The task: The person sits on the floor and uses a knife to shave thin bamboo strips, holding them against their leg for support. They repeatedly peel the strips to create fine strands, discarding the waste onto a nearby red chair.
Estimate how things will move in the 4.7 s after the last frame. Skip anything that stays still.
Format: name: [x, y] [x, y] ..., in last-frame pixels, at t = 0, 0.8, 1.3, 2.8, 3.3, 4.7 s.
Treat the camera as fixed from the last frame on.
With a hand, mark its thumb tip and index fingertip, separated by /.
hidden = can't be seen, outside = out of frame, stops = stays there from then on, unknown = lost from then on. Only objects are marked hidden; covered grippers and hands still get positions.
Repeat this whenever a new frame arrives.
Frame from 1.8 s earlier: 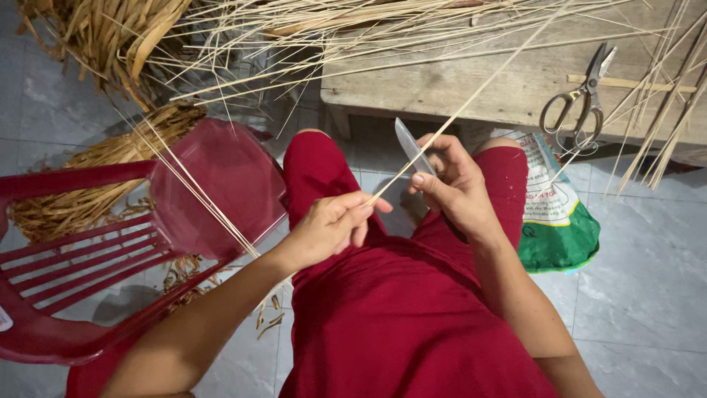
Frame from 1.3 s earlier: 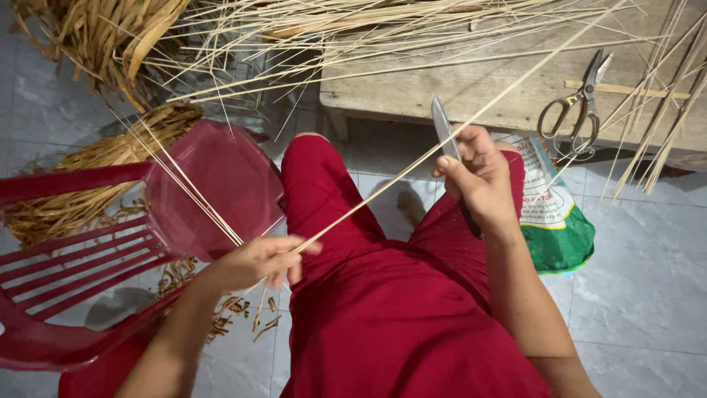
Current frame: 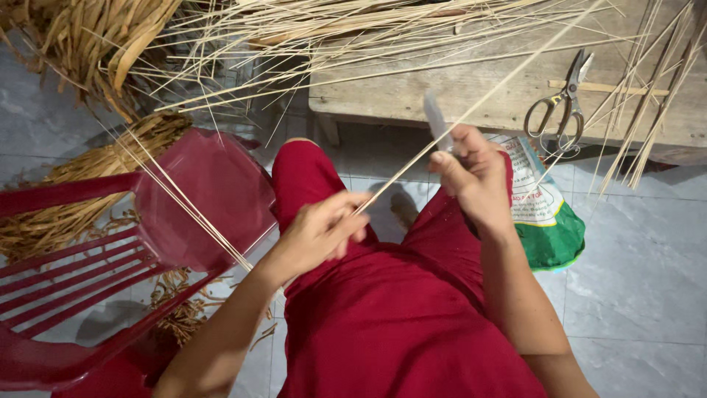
black-handled knife: [451, 158] [470, 155] [444, 166] [528, 143] [575, 138] [676, 154]
thin bamboo strip: [409, 166] [409, 173] [418, 159] [379, 196] [358, 196] [365, 179]
left hand: [361, 218]/[370, 198] [347, 225]/[361, 220] [416, 163]/[424, 159] [369, 201]/[384, 193] [345, 209]/[358, 199] [357, 191]/[367, 186]
right hand: [436, 155]/[439, 137] [456, 148]/[462, 133] [431, 163]/[432, 144] [515, 128]/[521, 110] [574, 111]/[581, 97] outside/[696, 97]

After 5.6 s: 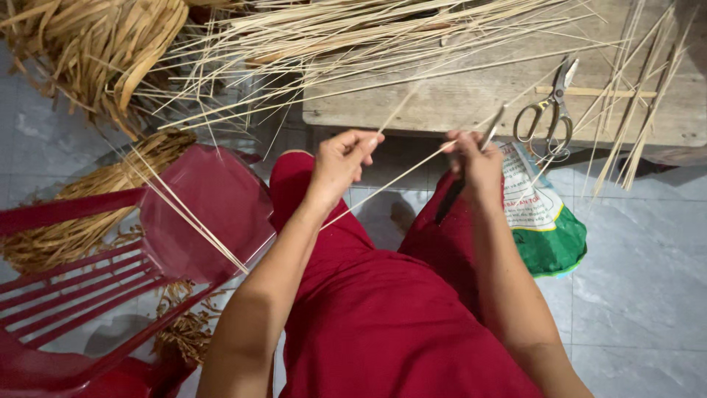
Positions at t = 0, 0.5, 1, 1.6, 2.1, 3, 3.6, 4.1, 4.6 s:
black-handled knife: [472, 163] [475, 170] [496, 138] [591, 139] [462, 151] [438, 186] [416, 207] stops
thin bamboo strip: [378, 134] [353, 123] [408, 162] [335, 153] [414, 149] [435, 88] [443, 91] stops
thin bamboo strand: [431, 157] [432, 139] [465, 109] [442, 129] stops
left hand: [371, 142]/[379, 139] [347, 129]/[357, 127] [392, 176]/[398, 176] [308, 175]/[315, 173] [367, 185]/[377, 179] [386, 154]/[385, 141] [392, 160]/[396, 147] [394, 163]/[397, 149] [397, 164]/[398, 150]
right hand: [463, 136]/[453, 137] [463, 142]/[455, 157] [476, 114]/[473, 118] [610, 78]/[598, 79] [441, 129]/[436, 135] [442, 159]/[408, 137] [407, 199]/[411, 149] [409, 196]/[412, 155] [410, 197]/[410, 156]

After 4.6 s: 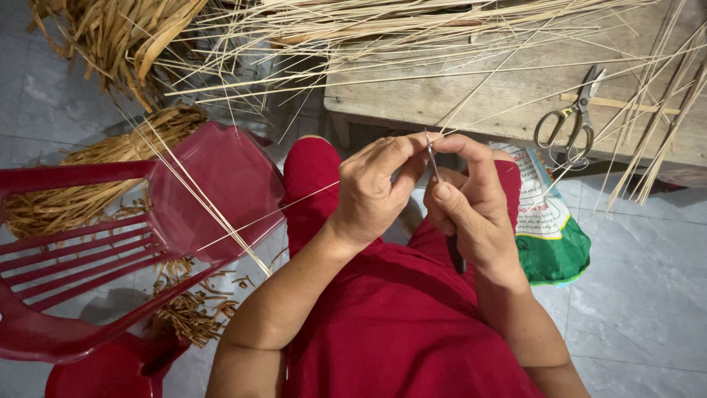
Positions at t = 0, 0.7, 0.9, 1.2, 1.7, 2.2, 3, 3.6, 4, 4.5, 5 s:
black-handled knife: [443, 199] [443, 199] [443, 198] [441, 196] [439, 199] [437, 196] [433, 197] [436, 200] [437, 199] [431, 200] [426, 189]
thin bamboo strip: [486, 77] [483, 67] [484, 66] [486, 65] [491, 71] [487, 70] [495, 87] [519, 91] [503, 84] [461, 82] [461, 85]
left hand: [427, 152]/[432, 137] [418, 151]/[426, 138] [421, 149]/[427, 136] [423, 149]/[430, 129] [421, 150]/[420, 141] [427, 146]/[421, 140] [415, 146]/[413, 140] [408, 148]/[408, 140] [396, 147]/[394, 140] [391, 191]/[395, 183] [345, 169]/[363, 164]
right hand: [438, 186]/[441, 145] [440, 183]/[440, 145] [438, 183]/[441, 144] [437, 177]/[441, 139] [435, 181]/[438, 143] [440, 173]/[441, 138] [434, 179]/[433, 149] [424, 182]/[432, 142] [429, 174]/[443, 138] [424, 177]/[418, 140] [414, 173]/[420, 139]

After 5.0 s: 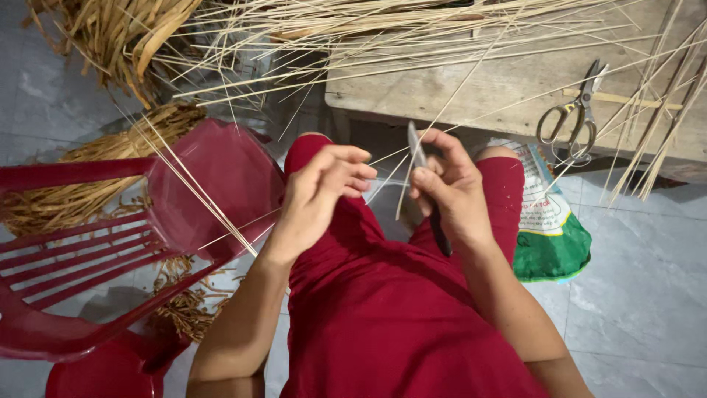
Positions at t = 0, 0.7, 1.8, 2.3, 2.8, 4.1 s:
black-handled knife: [428, 188] [444, 180] [473, 161] [448, 167] [454, 167] [497, 150]
thin bamboo strip: [464, 83] [451, 100] [451, 127] [429, 133] [426, 136] [396, 177]
left hand: [347, 167]/[365, 163] [372, 214]/[373, 231] [354, 208]/[368, 217] [354, 204]/[362, 179] [384, 178]/[393, 189] [337, 222]/[347, 232]
right hand: [416, 172]/[421, 137] [433, 159]/[433, 129] [467, 134]/[473, 107] [436, 147]/[444, 119] [443, 143]/[448, 114] [491, 122]/[501, 94]

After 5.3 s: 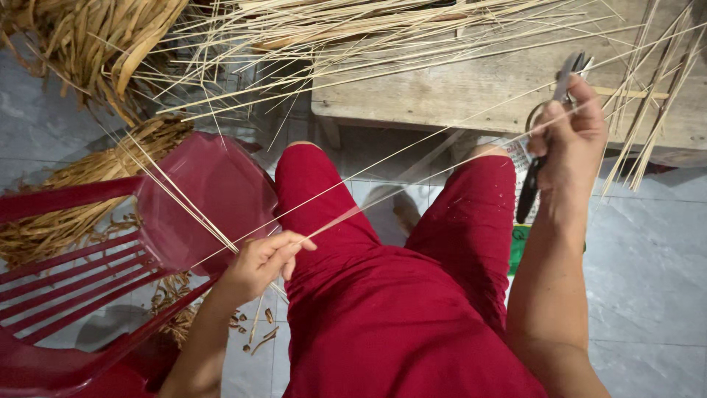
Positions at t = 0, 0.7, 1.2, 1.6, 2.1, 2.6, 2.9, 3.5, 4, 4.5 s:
black-handled knife: [547, 137] [438, 167] [443, 160] [439, 169] [467, 163] [591, 139] [478, 159] [577, 178] [632, 188] [569, 171]
thin bamboo strip: [342, 219] [368, 169] [371, 164] [373, 163] [333, 165] [277, 79] [307, 109] [350, 152] [337, 178] [299, 183]
left hand: [297, 244]/[312, 247] [362, 180]/[376, 176] [366, 175]/[375, 169] [371, 174]/[377, 168] [334, 161]/[339, 152] [276, 87]/[285, 65] [405, 135]/[414, 131] [288, 163]/[296, 162] [321, 198]/[321, 195] [295, 198]/[304, 200]
right hand: [548, 101]/[563, 75] [420, 147]/[409, 136] [421, 132]/[418, 135] [417, 140]/[412, 139] [459, 118]/[464, 102] [590, 77]/[611, 57] [470, 136]/[462, 115] unknown

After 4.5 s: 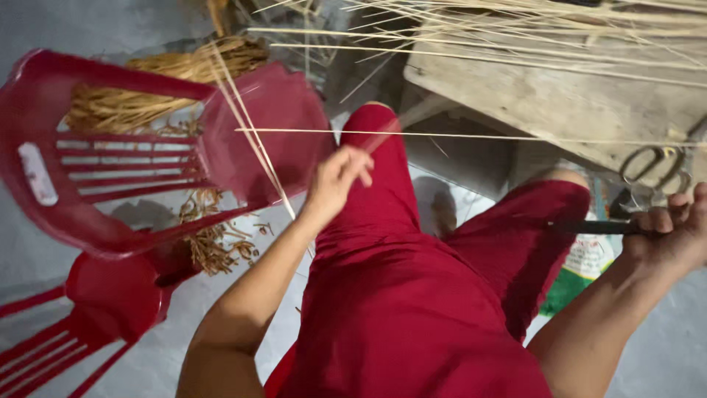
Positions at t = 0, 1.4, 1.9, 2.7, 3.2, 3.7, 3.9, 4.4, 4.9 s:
black-handled knife: [641, 228] [433, 164] [495, 125] [468, 146] [460, 160] [460, 173] [473, 181] [466, 208] [473, 201]
thin bamboo strip: [370, 146] [394, 120] [398, 141] [23, 144] [235, 163] [264, 183] [263, 181] [244, 119] [244, 119]
thin bamboo strand: [497, 137] [497, 137] [497, 137] [497, 137] [497, 137] [497, 137] [497, 137] [497, 137] [449, 78]
left hand: [361, 159]/[368, 165] [410, 123]/[426, 114] [400, 156]/[418, 148] [20, 125]/[31, 103] [250, 180]/[244, 175] [285, 221]/[272, 208] [292, 217]/[269, 207] [291, 141]/[290, 120] [343, 160]/[352, 149]
right hand: outside/[692, 202] [408, 145]/[404, 143] [477, 93]/[467, 95] [446, 119]/[437, 112] [440, 133]/[430, 127] [441, 145]/[431, 139] [457, 152]/[445, 147] [462, 185]/[439, 182] [463, 178]/[450, 169]

